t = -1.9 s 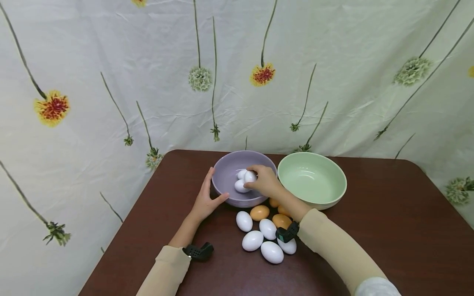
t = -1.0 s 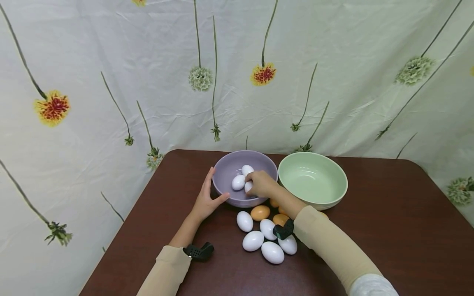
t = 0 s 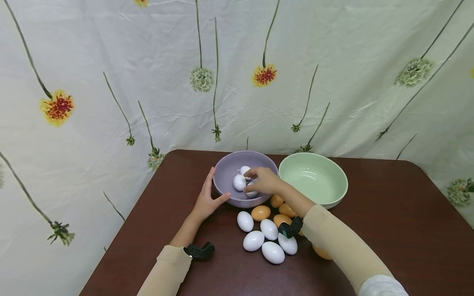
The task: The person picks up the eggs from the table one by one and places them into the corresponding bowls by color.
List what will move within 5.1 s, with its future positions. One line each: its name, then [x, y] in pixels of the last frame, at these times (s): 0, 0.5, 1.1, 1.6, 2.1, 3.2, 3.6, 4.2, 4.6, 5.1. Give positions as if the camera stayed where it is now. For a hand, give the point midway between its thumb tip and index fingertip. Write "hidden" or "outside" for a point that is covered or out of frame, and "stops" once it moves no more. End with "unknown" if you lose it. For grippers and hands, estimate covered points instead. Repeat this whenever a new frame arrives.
right hand: [234, 182] [239, 179] [248, 182] [254, 193] [254, 206] [269, 231] [272, 237] [275, 243] [277, 249] [277, 247]

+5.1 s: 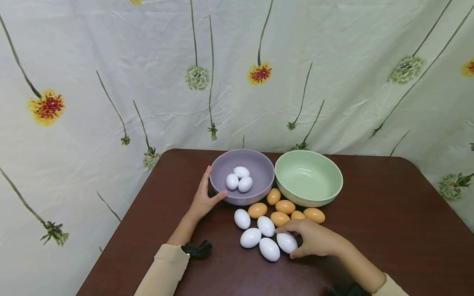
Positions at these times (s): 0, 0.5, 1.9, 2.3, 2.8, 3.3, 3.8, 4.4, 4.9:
white egg: [287, 242] [285, 226] [261, 191] [254, 180] [248, 176] [248, 178] [247, 183] [246, 187] [246, 188]
right hand: [274, 244] [271, 226] [248, 190] [242, 180] [235, 176] [235, 178] [235, 185] [234, 189] [235, 190]

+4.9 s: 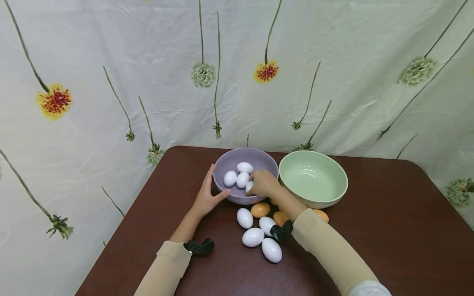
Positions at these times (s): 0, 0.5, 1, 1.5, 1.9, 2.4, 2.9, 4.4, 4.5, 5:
right hand: [239, 189] [238, 189] [237, 183] [239, 176] [243, 178] [250, 182] [256, 191] [260, 242] [260, 243] [260, 256]

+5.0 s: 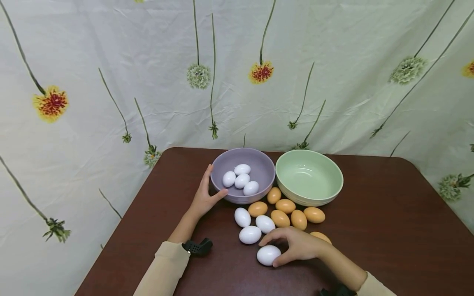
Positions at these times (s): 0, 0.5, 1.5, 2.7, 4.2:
white egg: [269, 255] [269, 257] [269, 248] [255, 209] [245, 181]
right hand: [257, 254] [256, 257] [257, 248] [242, 209] [233, 179]

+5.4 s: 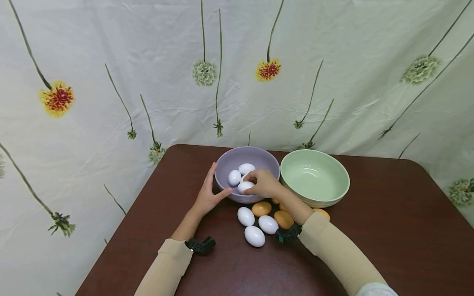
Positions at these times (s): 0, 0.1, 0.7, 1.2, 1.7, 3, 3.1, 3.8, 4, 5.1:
right hand: [234, 188] [234, 188] [236, 192] [236, 192] [234, 187] [239, 187] [239, 189] [239, 208] [241, 214] [241, 233]

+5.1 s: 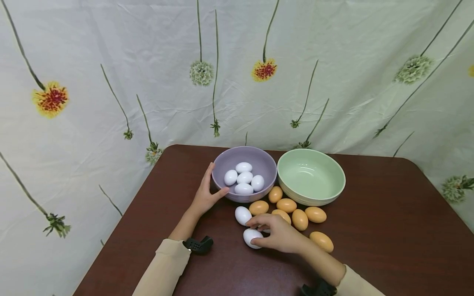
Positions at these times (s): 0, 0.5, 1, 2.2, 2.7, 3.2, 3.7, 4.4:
white egg: [253, 238] [254, 249] [254, 251] [251, 232] [250, 215] [246, 200] [245, 189] [245, 184]
right hand: [239, 233] [241, 248] [241, 250] [238, 230] [237, 214] [234, 199] [234, 188] [232, 184]

